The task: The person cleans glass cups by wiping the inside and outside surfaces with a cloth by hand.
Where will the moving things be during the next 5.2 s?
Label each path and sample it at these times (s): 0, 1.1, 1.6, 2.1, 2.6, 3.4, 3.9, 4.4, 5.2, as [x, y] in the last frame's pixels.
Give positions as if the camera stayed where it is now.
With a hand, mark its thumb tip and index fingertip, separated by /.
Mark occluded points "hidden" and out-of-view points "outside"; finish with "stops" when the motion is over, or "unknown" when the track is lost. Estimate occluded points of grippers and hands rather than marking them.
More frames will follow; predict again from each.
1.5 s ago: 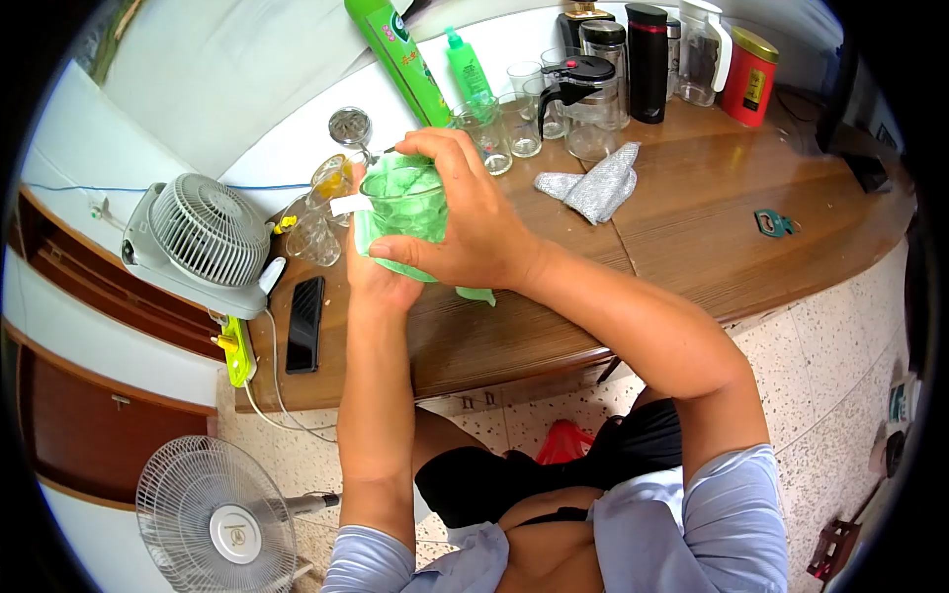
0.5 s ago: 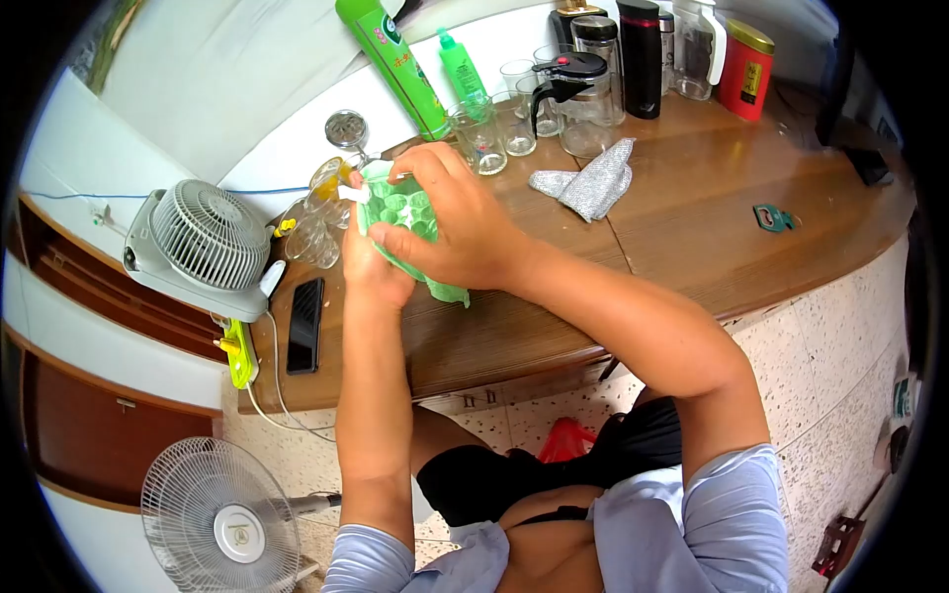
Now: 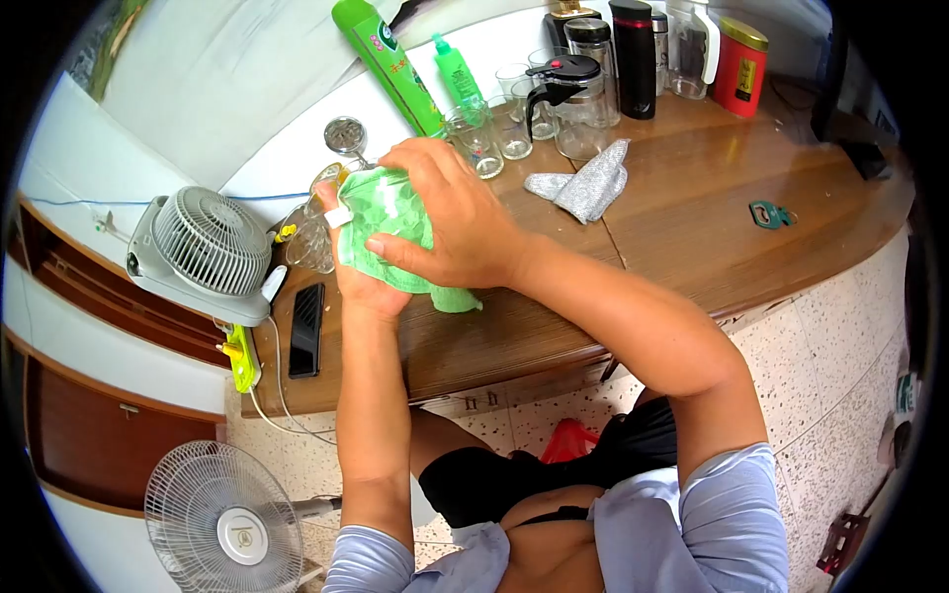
clear dimpled glass mug: [391, 211] [402, 202] [394, 209] [391, 174] [373, 216] [411, 231] stops
green cleaning cloth: [389, 234] [396, 231] [392, 244] [381, 194] [374, 228] [405, 233] stops
left hand: [319, 191]/[381, 163] [319, 188]/[399, 159] [311, 200]/[386, 154] [305, 140]/[380, 110] [306, 182]/[370, 147] [346, 180]/[420, 160] [346, 177]/[403, 168] [355, 178]/[420, 169] [353, 172]/[408, 164]
right hand: [381, 244]/[391, 159] [370, 243]/[417, 131] [372, 214]/[397, 123] [375, 255]/[397, 112] [376, 279]/[369, 166] [413, 295]/[404, 191] [410, 301]/[418, 203] [433, 269]/[403, 200] [416, 290]/[409, 193]

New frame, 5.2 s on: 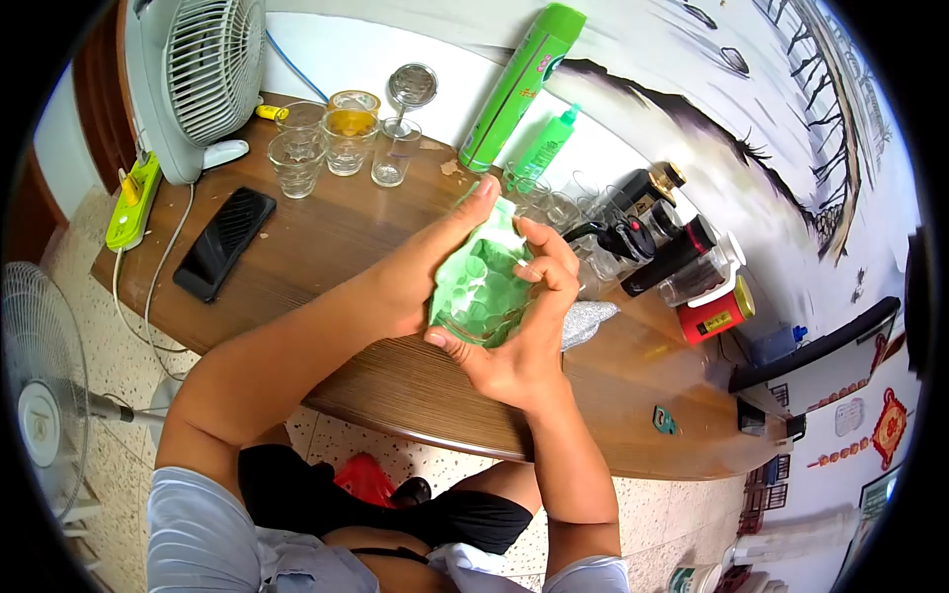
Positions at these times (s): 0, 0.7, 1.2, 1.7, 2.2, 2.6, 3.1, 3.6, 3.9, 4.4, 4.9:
clear dimpled glass mug: [488, 294] [491, 290] [487, 287] [491, 288] [482, 290] [506, 280] [488, 294] [502, 285] [506, 280] [490, 294] [519, 281]
green cleaning cloth: [477, 282] [477, 274] [478, 269] [482, 279] [468, 274] [493, 280] [478, 271] [498, 263] [483, 298] [487, 302] [485, 315]
left hand: [485, 178]/[530, 224] [469, 181]/[523, 231] [510, 211]/[524, 232] [496, 195]/[527, 232] [463, 178]/[517, 225] [508, 201]/[546, 225] [467, 181]/[524, 225] [491, 187]/[545, 227] [487, 189]/[542, 236] [487, 182]/[544, 230] [538, 251]/[551, 255]
right hand: [427, 330]/[523, 260] [429, 325]/[524, 261] [456, 315]/[509, 239] [443, 314]/[519, 243] [420, 348]/[527, 263] [442, 316]/[550, 239] [436, 319]/[523, 254] [443, 321]/[540, 252] [442, 316]/[540, 257] [440, 326]/[534, 271] [494, 301]/[563, 246]

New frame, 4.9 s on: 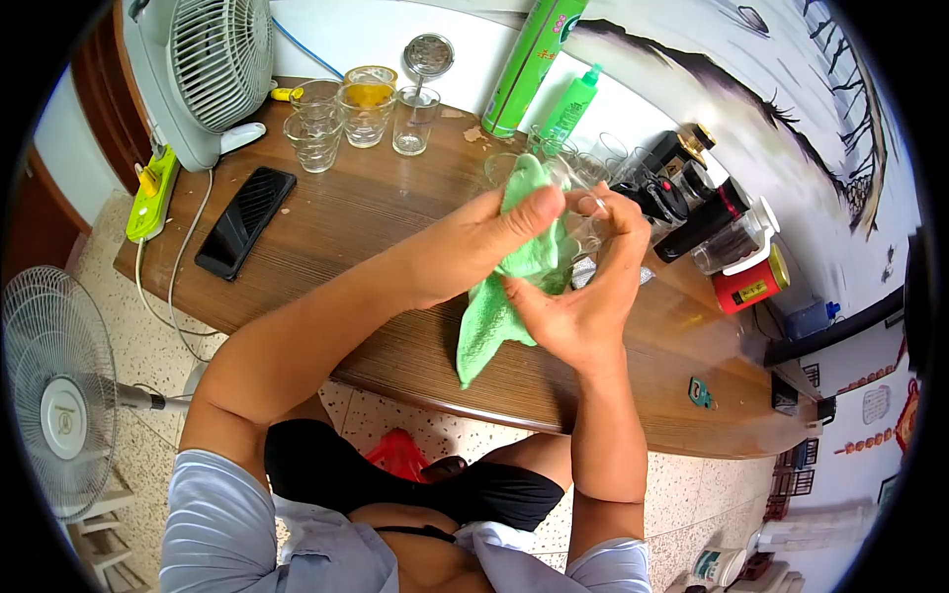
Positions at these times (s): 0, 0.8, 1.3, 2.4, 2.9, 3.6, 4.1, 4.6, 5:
clear dimpled glass mug: [546, 237] [533, 221] [541, 227] [531, 246] [536, 215] [529, 218] [525, 238] [533, 230] [529, 222]
green cleaning cloth: [512, 274] [515, 250] [529, 193] [523, 201] [515, 195] [505, 221] [506, 208] [511, 203] [502, 226]
left hand: [563, 202]/[580, 212] [503, 123]/[570, 166] [564, 215]/[566, 169] [571, 229]/[548, 168] [524, 147]/[551, 168] [481, 111]/[551, 170] [545, 197]/[532, 186] [565, 204]/[545, 179] [513, 126]/[547, 179]
right hand: [521, 261]/[590, 198] [476, 282]/[603, 176] [519, 256]/[575, 169] [513, 264]/[563, 172] [485, 273]/[587, 168] [483, 286]/[573, 172] [522, 277]/[563, 172] [506, 275]/[571, 170] [494, 291]/[582, 162]

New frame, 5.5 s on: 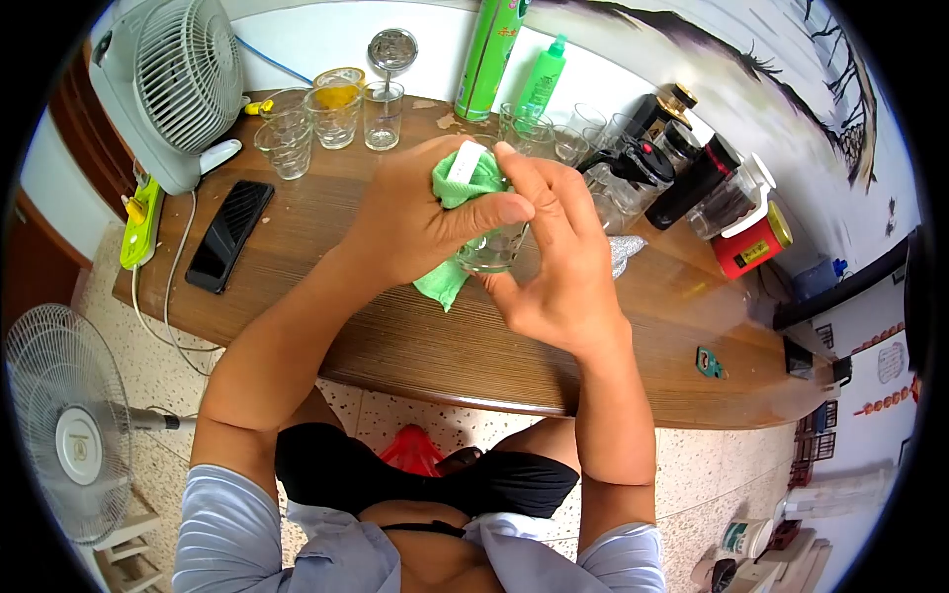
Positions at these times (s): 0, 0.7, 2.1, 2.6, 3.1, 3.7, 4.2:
clear dimpled glass mug: [492, 225] [495, 233] [499, 222] [487, 211] [477, 199] [485, 215] [491, 225]
green cleaning cloth: [463, 193] [462, 192] [467, 225] [461, 217] [459, 221] [464, 206] [465, 218]
left hand: [513, 197]/[493, 181] [515, 198]/[486, 185] [460, 127]/[465, 162] [454, 108]/[472, 134] [416, 85]/[499, 151] [419, 87]/[471, 144] [469, 123]/[481, 143]
right hand: [494, 261]/[505, 152] [490, 263]/[511, 149] [493, 248]/[545, 143] [474, 263]/[538, 142] [456, 273]/[543, 132] [469, 264]/[547, 140] [487, 251]/[529, 158]

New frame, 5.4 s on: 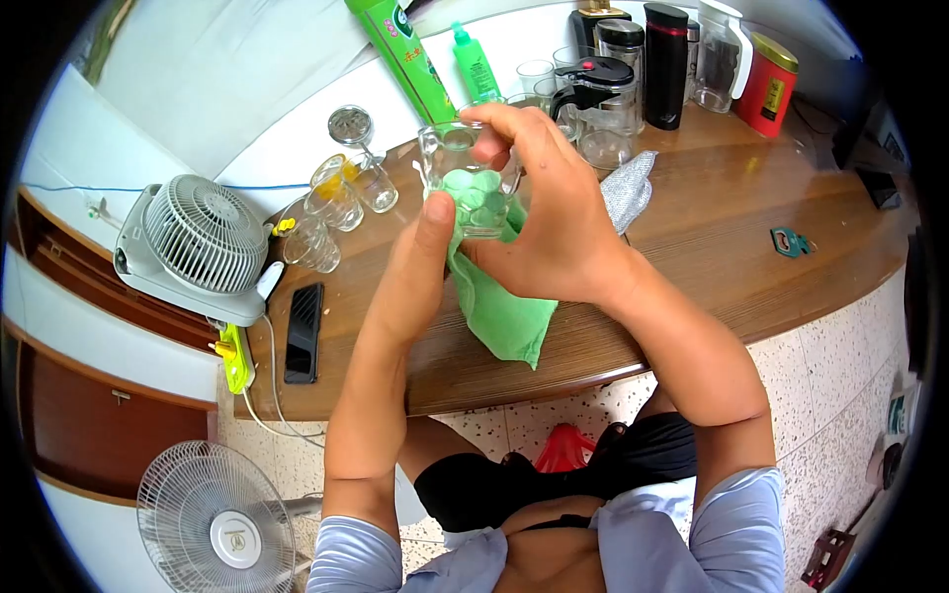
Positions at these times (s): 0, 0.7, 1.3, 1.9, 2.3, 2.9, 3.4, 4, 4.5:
clear dimpled glass mug: [470, 178] [443, 234] [439, 204] [392, 211] [390, 221] [387, 237] [385, 251] [427, 237] [413, 227]
green cleaning cloth: [497, 289] [509, 296] [513, 292] [409, 221] [403, 248] [394, 266] [378, 258] [451, 274] [442, 281]
left hand: [433, 184]/[485, 172] [392, 225]/[461, 183] [482, 220]/[426, 154] [326, 174]/[403, 161] [373, 196]/[424, 156] [369, 193]/[414, 164] [336, 203]/[369, 174] [387, 212]/[408, 154] [377, 205]/[411, 161]
right hand: [472, 233]/[467, 114] [445, 287]/[422, 131] [457, 259]/[465, 181] [446, 270]/[436, 249] [406, 260]/[384, 181] [397, 281]/[380, 180] [388, 329]/[378, 219] [424, 238]/[444, 136] [419, 256]/[467, 132]

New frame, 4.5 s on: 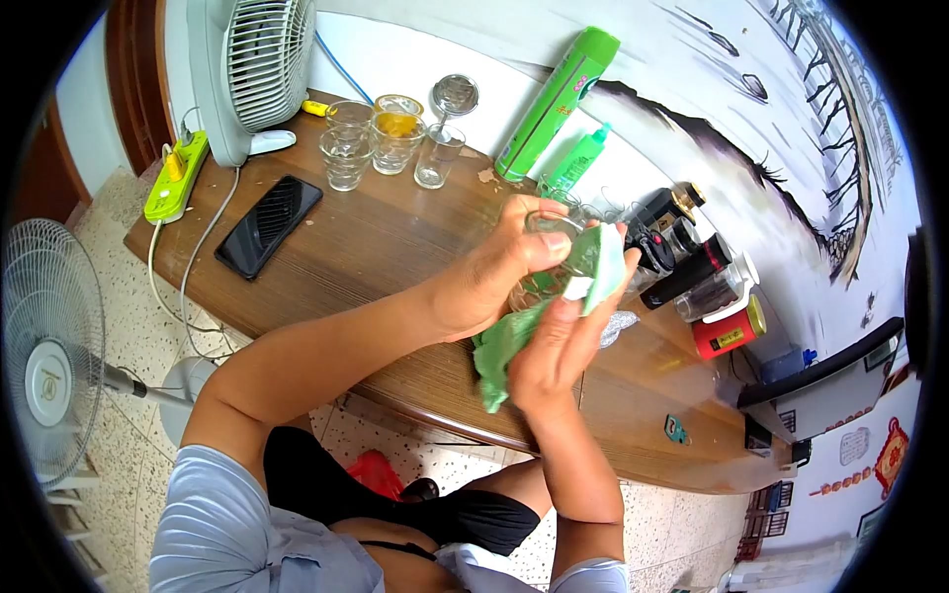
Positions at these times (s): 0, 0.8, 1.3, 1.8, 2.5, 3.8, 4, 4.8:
clear dimpled glass mug: [546, 264] [550, 266] [545, 255] [559, 258] [568, 278] [560, 266] [541, 266] [551, 266]
green cleaning cloth: [537, 319] [560, 306] [544, 306] [570, 297] [549, 321] [558, 305] [560, 301] [548, 311]
left hand: [558, 234]/[563, 213] [543, 225]/[572, 218] [515, 186]/[552, 183] [568, 227]/[580, 223] [553, 262]/[568, 251] [558, 264]/[567, 241] [540, 276]/[558, 222] [552, 247]/[555, 222]
right hand: [564, 299]/[630, 248] [502, 314]/[628, 254] [473, 302]/[592, 234] [528, 284]/[640, 247] [639, 306]/[606, 223] [525, 294]/[606, 236] [489, 306]/[613, 237] [500, 293]/[599, 238]

